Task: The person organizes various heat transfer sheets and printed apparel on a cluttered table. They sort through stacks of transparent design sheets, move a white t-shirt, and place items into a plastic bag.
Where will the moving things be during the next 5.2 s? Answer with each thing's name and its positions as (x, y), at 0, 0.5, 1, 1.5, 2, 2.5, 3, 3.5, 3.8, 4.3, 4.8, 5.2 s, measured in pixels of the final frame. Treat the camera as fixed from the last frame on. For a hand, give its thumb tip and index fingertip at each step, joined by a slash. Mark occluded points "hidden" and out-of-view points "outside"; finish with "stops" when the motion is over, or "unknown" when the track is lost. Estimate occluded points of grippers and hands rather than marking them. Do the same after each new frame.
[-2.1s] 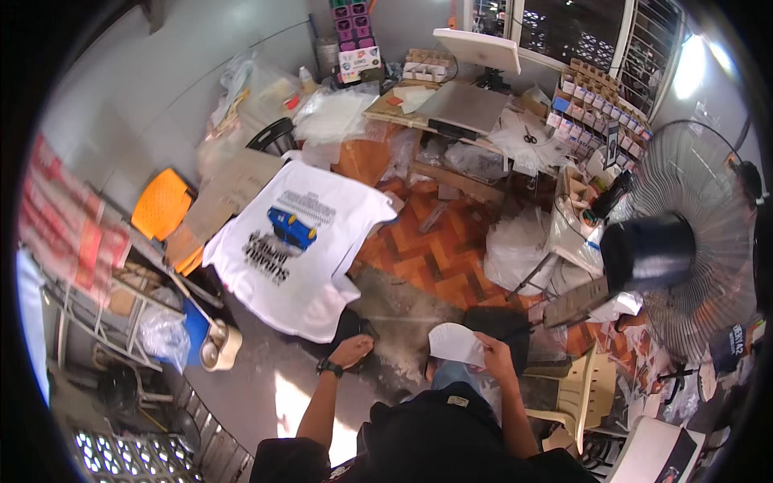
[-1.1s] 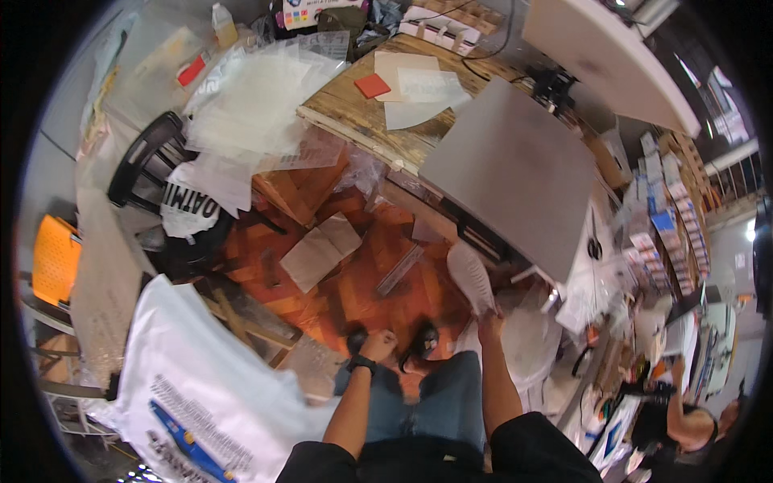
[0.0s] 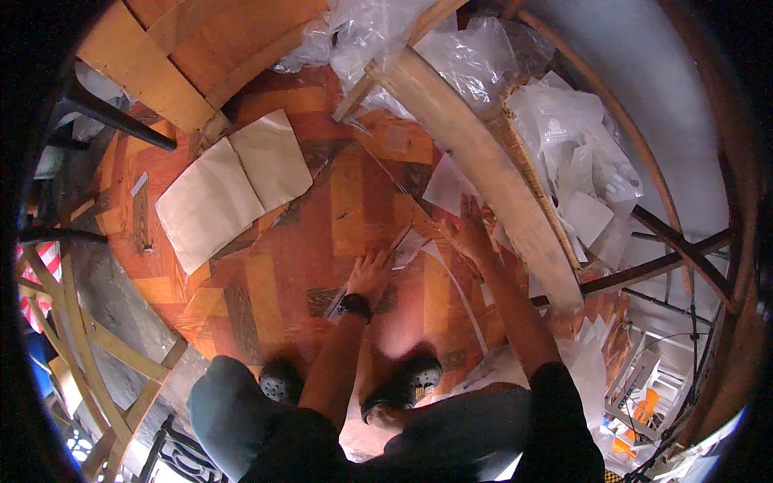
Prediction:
film strip with black lettering: (389, 263) (376, 264) (342, 256) (328, 263) (356, 261) (417, 264) (565, 401) (541, 417) hidden hidden hidden hidden
long thin film strip: (464, 299) (464, 299) (464, 299) (464, 299) (471, 324) hidden hidden hidden hidden hidden hidden hidden
left hand: (386, 270)/(390, 253) (381, 245)/(358, 240) (339, 234)/(323, 244) (327, 231)/(312, 237) (365, 234)/(340, 232) (412, 262)/(399, 248) (494, 340)/(489, 329) (393, 255)/(413, 261) (409, 288)/(424, 293) (374, 260)/(382, 260) (297, 389)/(301, 380) outside
right hand: (447, 220)/(452, 194) (377, 273)/(372, 263) (413, 195)/(401, 185) (385, 190)/(385, 181) (390, 285)/(391, 282) (424, 273)/(421, 256) (572, 400)/(578, 397) (542, 425)/(542, 423) (558, 404)/(561, 400) (495, 346)/(496, 343) (590, 470)/(592, 466) (730, 381)/(736, 372)

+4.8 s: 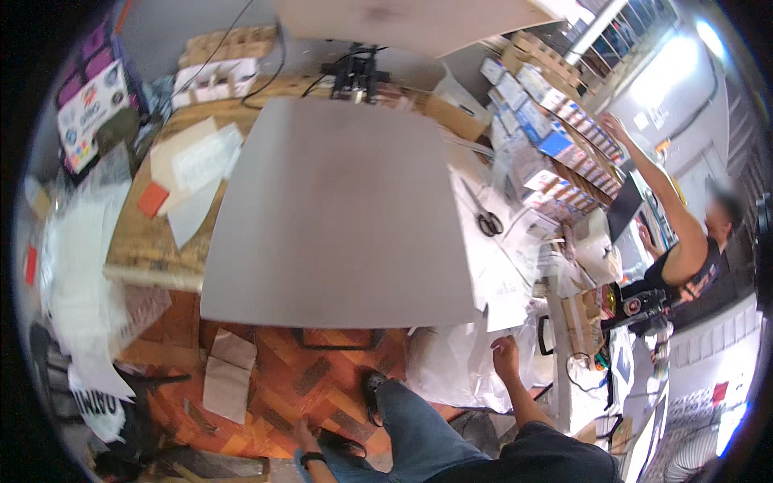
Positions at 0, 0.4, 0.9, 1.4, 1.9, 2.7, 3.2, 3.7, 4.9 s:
black-handled scissors: (483, 214) (480, 224) (530, 247) (575, 270) stops
long transfer sheet with black labels: hidden hidden hidden hidden hidden (503, 204) (516, 144) (391, 188) (303, 188)
transfer sheet with small black logos: hidden hidden hidden hidden (530, 237) (568, 225) (570, 199) (605, 207) (388, 194)
left hand: (303, 414)/(305, 412) (345, 434)/(347, 434) (468, 402)/(462, 401) (496, 282)/(485, 251) (499, 301)/(498, 286) (502, 205)/(490, 211) (501, 115)/(487, 132) (286, 185)/(302, 175) (295, 230)/(292, 216)
right hand: (498, 350)/(495, 347) (494, 232)/(503, 217) (522, 258)/(524, 258) (525, 267)/(532, 256) (532, 251)/(536, 252) (576, 237)/(577, 232) (574, 200)/(580, 181) (600, 215)/(602, 189) (354, 204)/(331, 162)

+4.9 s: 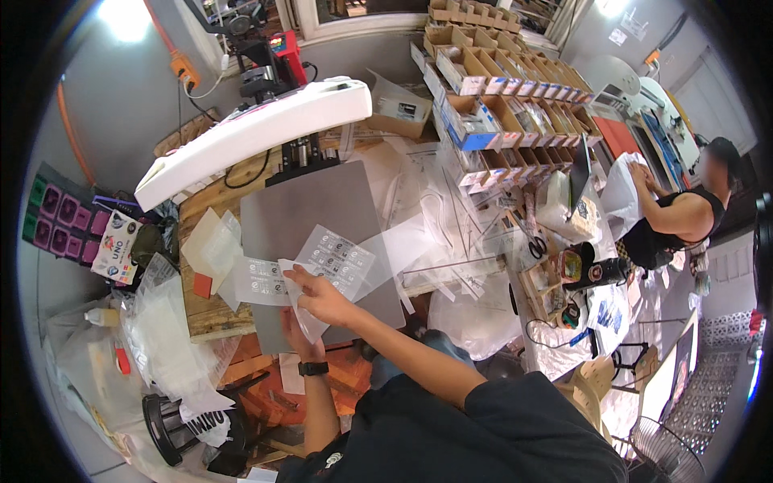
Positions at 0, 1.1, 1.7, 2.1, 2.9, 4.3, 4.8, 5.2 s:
long transfer sheet with black labels: (284, 280) (285, 262) (218, 327) (230, 323) (294, 320) (187, 418) (190, 421) (166, 423)
small transfer sheet with black labels: hidden hidden (425, 226) (420, 207) (394, 243) hidden hidden hidden
translucent sheet with faint print: (226, 254) (226, 254) (226, 254) (226, 254) (226, 254) (247, 242) (181, 268) (157, 422)
left hand: (288, 309)/(286, 294) (256, 290)/(234, 292) (188, 381)/(175, 384) (210, 348)/(195, 346) (273, 358)/(267, 355) (167, 439)/(163, 442) (176, 428)/(176, 429) (159, 448)/(159, 444)
right hand: (303, 301)/(287, 273) (442, 260)/(438, 259) (415, 258)/(424, 246) (435, 216)/(436, 212) (445, 259)/(423, 246) (255, 219)/(266, 206) (183, 267)/(182, 263) (181, 448)/(163, 447)

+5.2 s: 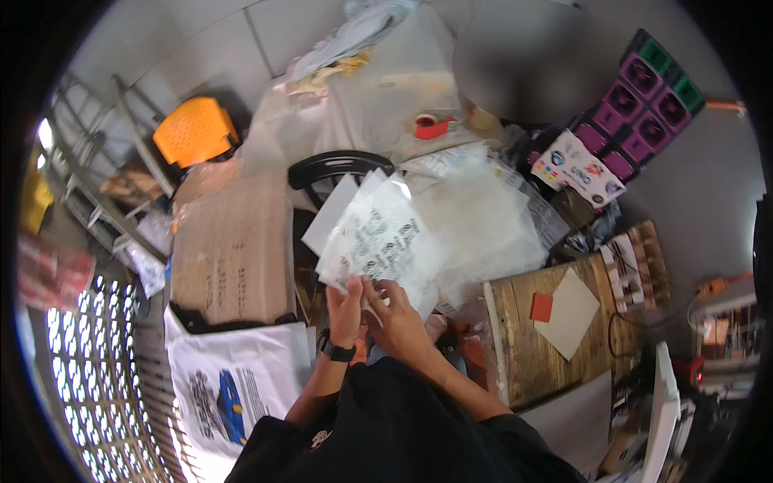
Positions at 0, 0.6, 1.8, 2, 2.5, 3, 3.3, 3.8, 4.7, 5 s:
long transfer sheet with black labels: (377, 242) (231, 266) (246, 265) (246, 265) (246, 265) (246, 265) hidden hidden hidden hidden
stack of large translucent film sheets: (477, 227) (477, 227) (477, 227) (475, 226) (480, 213) (501, 212) (499, 220) (495, 210) (495, 164) (485, 118)
left hand: (360, 273)/(360, 258) (196, 279)/(197, 280) (387, 226)/(368, 226) (408, 215)/(391, 215) (422, 221)/(416, 221) (466, 255)/(467, 247) (460, 232)/(451, 227) (448, 224)/(444, 220) (436, 194)/(433, 183) (400, 162)/(413, 165)
right hand: (370, 317)/(365, 283) (414, 338)/(417, 327) (465, 310)/(463, 312) (462, 312)/(464, 320) (461, 311)/(469, 312) (468, 298)/(470, 300) (466, 292)/(466, 298) (442, 262)/(452, 265) (458, 206)/(474, 220) (446, 184)/(457, 173)

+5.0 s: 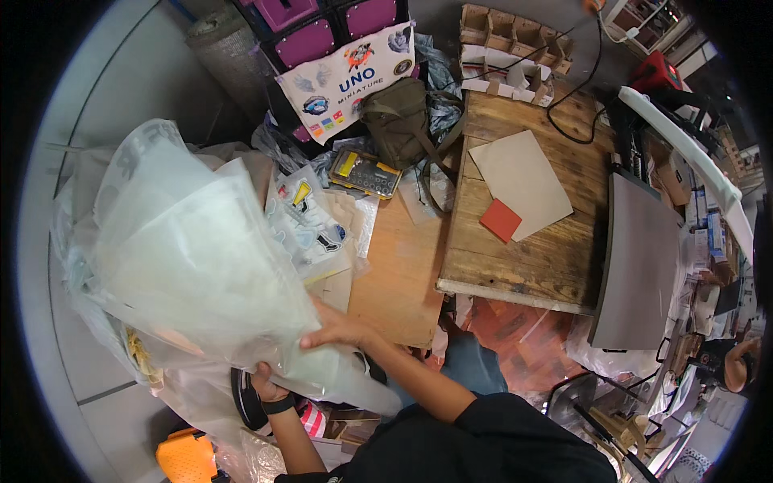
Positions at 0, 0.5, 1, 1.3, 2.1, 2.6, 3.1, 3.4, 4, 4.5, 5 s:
stack of large translucent film sheets: (211, 266) (195, 345) (698, 361) (662, 452) (651, 376) (622, 359) (628, 355) hidden hidden hidden hidden
left hand: (259, 367)/(264, 337) (293, 349)/(310, 326) (556, 414)/(558, 398) (601, 431)/(599, 423) (600, 341)/(589, 337) (591, 359)/(587, 352) (622, 364)/(618, 359) (617, 375)/(616, 361) (526, 400)/(523, 398) (462, 388)/(459, 392) (438, 347)/(429, 353)
right hand: (300, 351)/(287, 294) outside/(283, 378) (608, 481)/(625, 417) (626, 439)/(621, 418) (625, 371)/(615, 371) (601, 335)/(607, 341) (600, 345)/(609, 351) (623, 361)/(623, 359) (583, 392)/(582, 389) (488, 330)/(492, 328) (459, 285)/(461, 267)

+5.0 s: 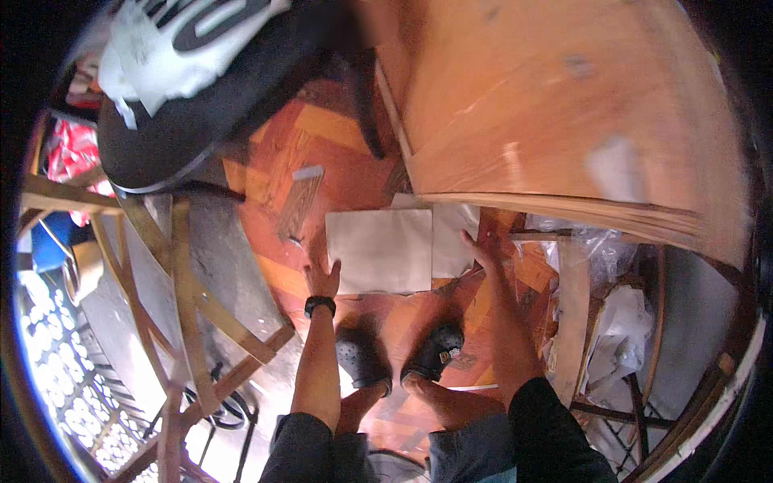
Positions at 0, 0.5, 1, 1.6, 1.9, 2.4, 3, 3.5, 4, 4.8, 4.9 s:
brown paper sheets: (399, 248) (377, 269) outside hidden hidden (756, 269) (752, 253) hidden hidden hidden hidden
single beige paper sheet: (738, 247) (738, 247) (738, 247) (738, 247) (738, 247) (741, 175) (718, 225) hidden hidden hidden outside
left hand: (335, 263)/(314, 254) (335, 287)/(321, 283) (234, 424)/(256, 390) unknown
right hand: (456, 233)/(482, 220) (408, 287)/(415, 273) outside unknown

